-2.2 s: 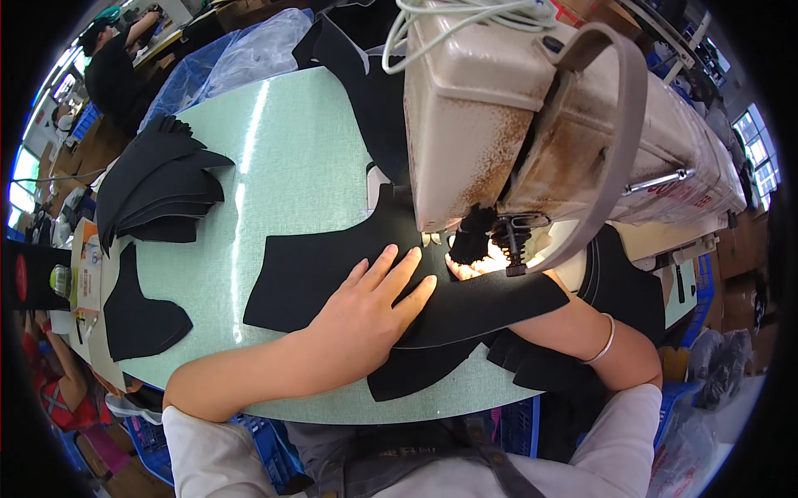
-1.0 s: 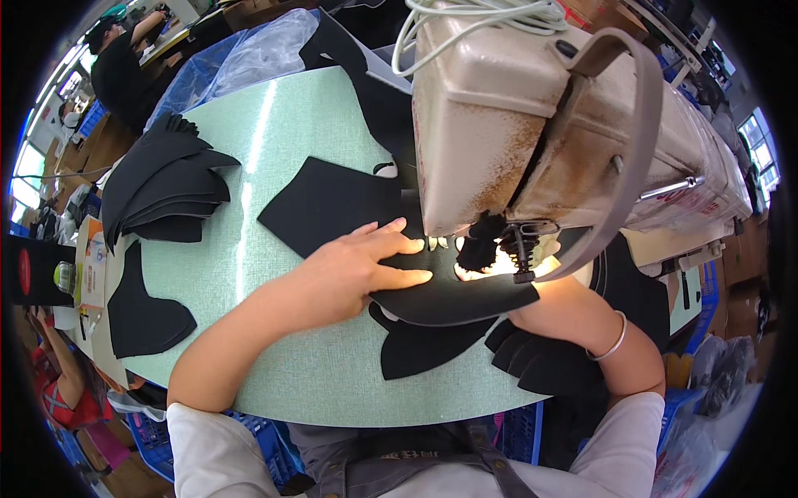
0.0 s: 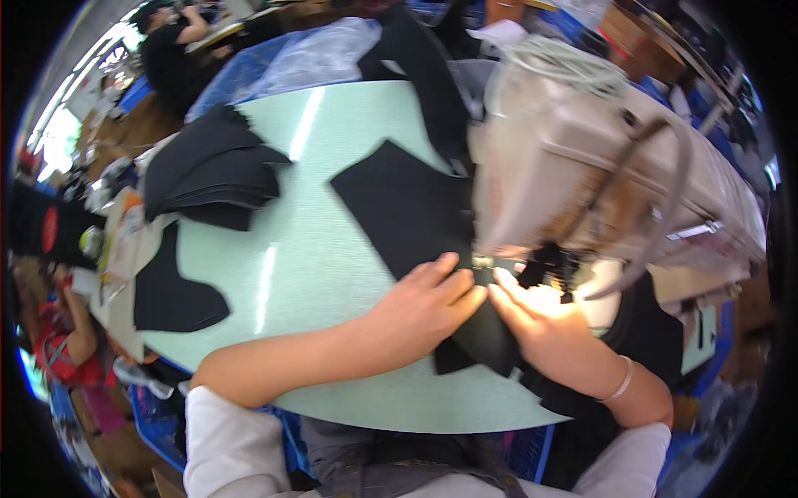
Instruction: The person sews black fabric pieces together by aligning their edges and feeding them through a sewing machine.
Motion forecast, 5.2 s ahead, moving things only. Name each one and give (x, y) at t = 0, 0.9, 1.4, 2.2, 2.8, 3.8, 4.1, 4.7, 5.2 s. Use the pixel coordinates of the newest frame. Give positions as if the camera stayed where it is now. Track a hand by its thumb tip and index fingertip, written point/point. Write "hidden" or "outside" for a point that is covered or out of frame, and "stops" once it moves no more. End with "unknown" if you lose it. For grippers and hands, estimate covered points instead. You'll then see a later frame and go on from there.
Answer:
joined black fabric panels: (424, 230) (438, 234) (427, 210) (433, 191) (425, 165) (429, 148) (425, 146) stops
black fabric panel with gray backing: (646, 334) (646, 334) (646, 334) (646, 334) (646, 334) (646, 334) (646, 334) (609, 356) (632, 372)
left hand: (444, 317)/(479, 288) (417, 311)/(463, 290) (428, 317)/(461, 291) (432, 311)/(454, 295) (427, 281)/(451, 274) (435, 283)/(455, 260) (434, 282)/(451, 260) (203, 321)/(182, 291) (165, 324)/(168, 289)
right hand: (529, 329)/(498, 291) (505, 307)/(512, 296) (506, 323)/(482, 293) (515, 324)/(492, 292) (515, 291)/(501, 275) (505, 282)/(499, 263) (527, 294)/(503, 257) (600, 410)/(621, 348) (639, 400)/(645, 355)

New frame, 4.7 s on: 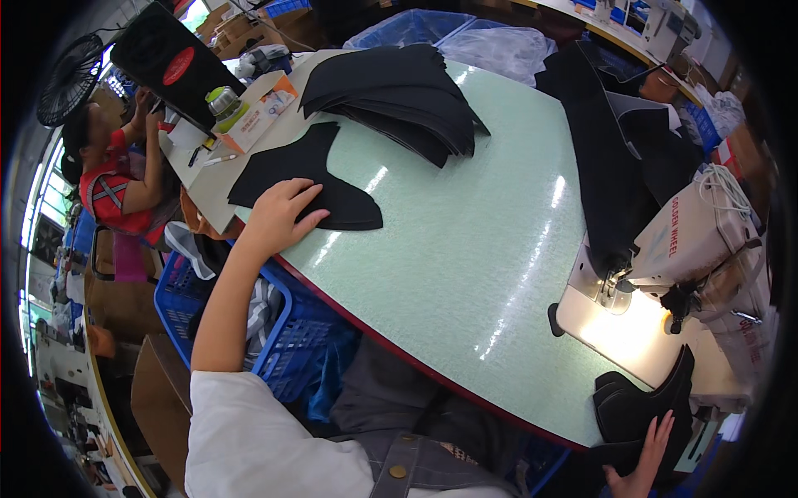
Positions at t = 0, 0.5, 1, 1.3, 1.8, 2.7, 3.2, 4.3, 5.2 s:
black fabric panel with gray backing: (305, 183) (301, 185) (296, 182) (355, 231) (563, 293) (557, 331) (555, 327) hidden (563, 308)
black fabric panel with gray backing: (648, 417) (650, 443) (614, 400) (632, 388) (618, 361) (618, 370) (617, 366) (617, 363) (617, 356)
left hand: (327, 225)/(317, 187) (274, 208)/(297, 178) (264, 183)/(285, 154) (338, 206)/(356, 157) (503, 335)/(561, 320) (551, 343)/(582, 315) (549, 350)/(584, 320) unknown
right hand: (609, 467)/(654, 418) (636, 475)/(661, 437) (604, 451)/(617, 395) (631, 423)/(637, 375) (600, 376)/(608, 313) (588, 386)/(596, 338) (586, 382)/(596, 338) (587, 376)/(596, 334) (596, 366)/(601, 323)

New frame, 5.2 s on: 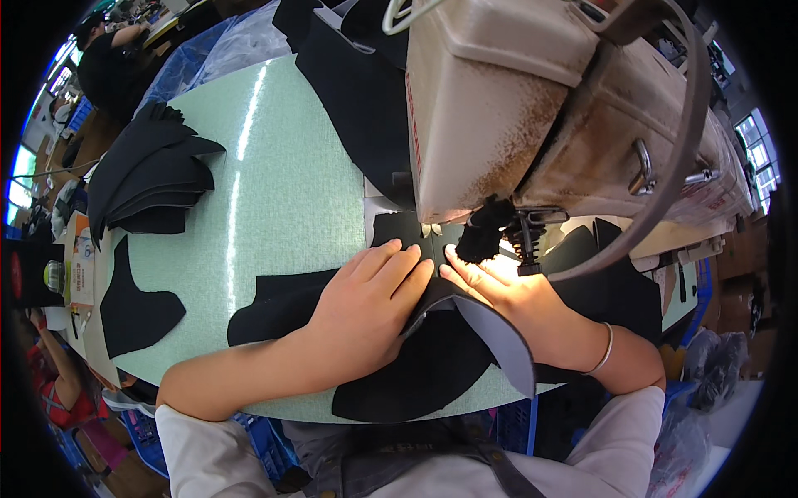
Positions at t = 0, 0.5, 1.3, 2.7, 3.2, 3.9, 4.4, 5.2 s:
black fabric panel with gray backing: (374, 293) (363, 279) (368, 261) (377, 223) (375, 221) (384, 213) (382, 213) (379, 180)
black fabric panel with gray backing: (474, 317) (475, 320) (479, 304) (463, 282) (469, 282) (465, 288) (461, 273) (448, 245)
left hand: (400, 316)/(426, 265) (398, 325)/(436, 288) (363, 320)/(425, 278) (370, 288)/(417, 268) (372, 281)/(420, 260) (364, 274)/(421, 262) (396, 309)/(423, 283) (387, 264)/(410, 248)
right hand: (476, 314)/(449, 268) (484, 289)/(450, 264) (504, 307)/(463, 275) (487, 299)/(455, 273) (496, 273)/(479, 255) (487, 271)/(486, 259) (482, 313)/(467, 286) (482, 262)/(469, 237)

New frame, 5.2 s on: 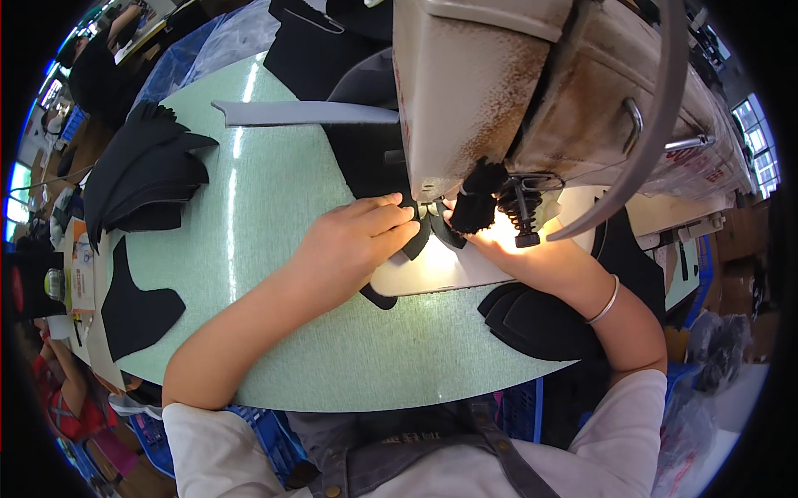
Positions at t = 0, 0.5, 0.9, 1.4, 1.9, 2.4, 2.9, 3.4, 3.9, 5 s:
black fabric panel with gray backing: (372, 162) (368, 152) (368, 149) (367, 150) (357, 135) (358, 134) (346, 158) stops
black fabric panel with gray backing: (445, 227) (445, 217) (440, 206) (441, 205) hidden hidden hidden hidden hidden hidden
black fabric panel with gray backing: (137, 312) (137, 312) (137, 312) (137, 312) (137, 312) (137, 312) (137, 312) (140, 308) (244, 345) (382, 305)
black fabric panel with gray backing: (626, 274) (626, 274) (626, 274) (626, 274) (626, 274) (626, 274) (626, 274) (586, 302) (599, 312) (523, 312)
left hand: (384, 248)/(407, 231) (377, 237)/(406, 225) (379, 239)/(405, 226) (382, 239)/(404, 222) (382, 235)/(404, 206) (384, 234)/(405, 206) (348, 272)/(360, 241) (177, 338)/(146, 304) (281, 417)/(284, 371) (374, 334)/(372, 295)
right hand: (480, 242)/(466, 218) (493, 229)/(456, 210) (491, 234)/(452, 215) (481, 235)/(448, 208) (480, 238)/(467, 208) (479, 238)/(459, 203) (509, 264)/(475, 227) (583, 359)/(598, 285) (632, 331)/(632, 280) (502, 277)/(504, 268)

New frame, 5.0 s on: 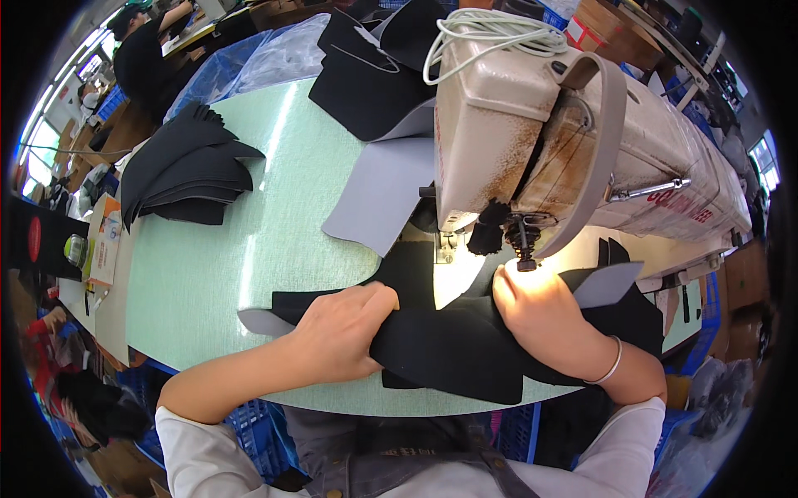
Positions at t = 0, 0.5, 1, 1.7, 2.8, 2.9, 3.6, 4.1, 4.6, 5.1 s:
black fabric panel with gray backing: (399, 317) (418, 338) (416, 325) (411, 320) (412, 306) (412, 307) (410, 286) (396, 275) (386, 262) (401, 254)
black fabric panel with gray backing: (524, 330) (514, 334) (509, 326) (503, 317) (492, 298) (491, 298) (481, 293) (482, 279) (483, 303) (482, 293)
left hand: (387, 345)/(391, 308) (398, 356)/(447, 297) (408, 342)/(435, 285) (413, 336)/(438, 284) (403, 338)/(438, 269) (401, 337)/(438, 268) (390, 325)/(434, 268) (375, 324)/(441, 289) (391, 324)/(449, 280) (371, 292)/(438, 278)
right hand: (509, 305)/(511, 296) (496, 342)/(473, 300) (490, 346)/(464, 298) (485, 333)/(462, 290) (485, 327)/(461, 269) (481, 327)/(461, 268) (481, 300)/(455, 260) (486, 309)/(467, 280) (495, 311)/(472, 272) (508, 287)/(491, 273)

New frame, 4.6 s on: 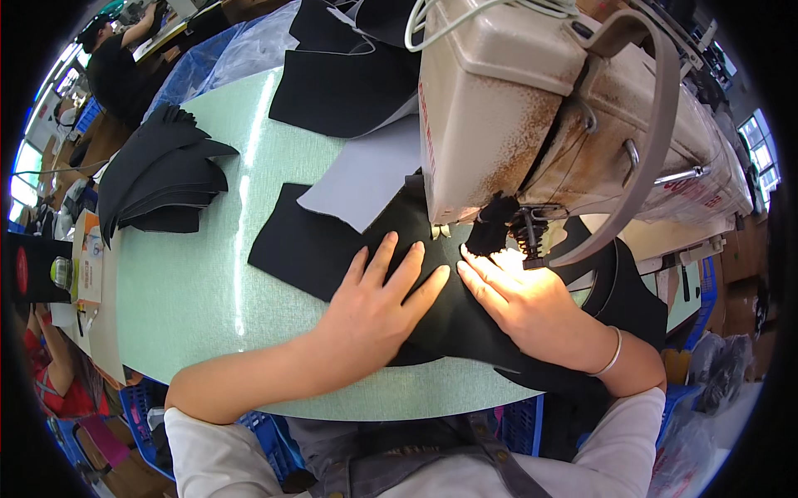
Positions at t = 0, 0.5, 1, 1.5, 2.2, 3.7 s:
black fabric panel with gray backing: (374, 261) (389, 251) (385, 242) (384, 226) (387, 217) (376, 192)
black fabric panel with gray backing: (480, 299) (479, 288) (468, 284) (476, 282) (470, 293) (459, 262)
left hand: (384, 324)/(443, 275) (361, 292)/(430, 274) (390, 305)/(432, 276) (383, 283)/(432, 258) (382, 275)/(423, 258) (397, 299)/(427, 279)
right hand: (493, 305)/(467, 266) (505, 279)/(487, 265) (484, 305)/(459, 269) (504, 276)/(493, 260) (484, 271)/(488, 262) (484, 297)/(460, 273)

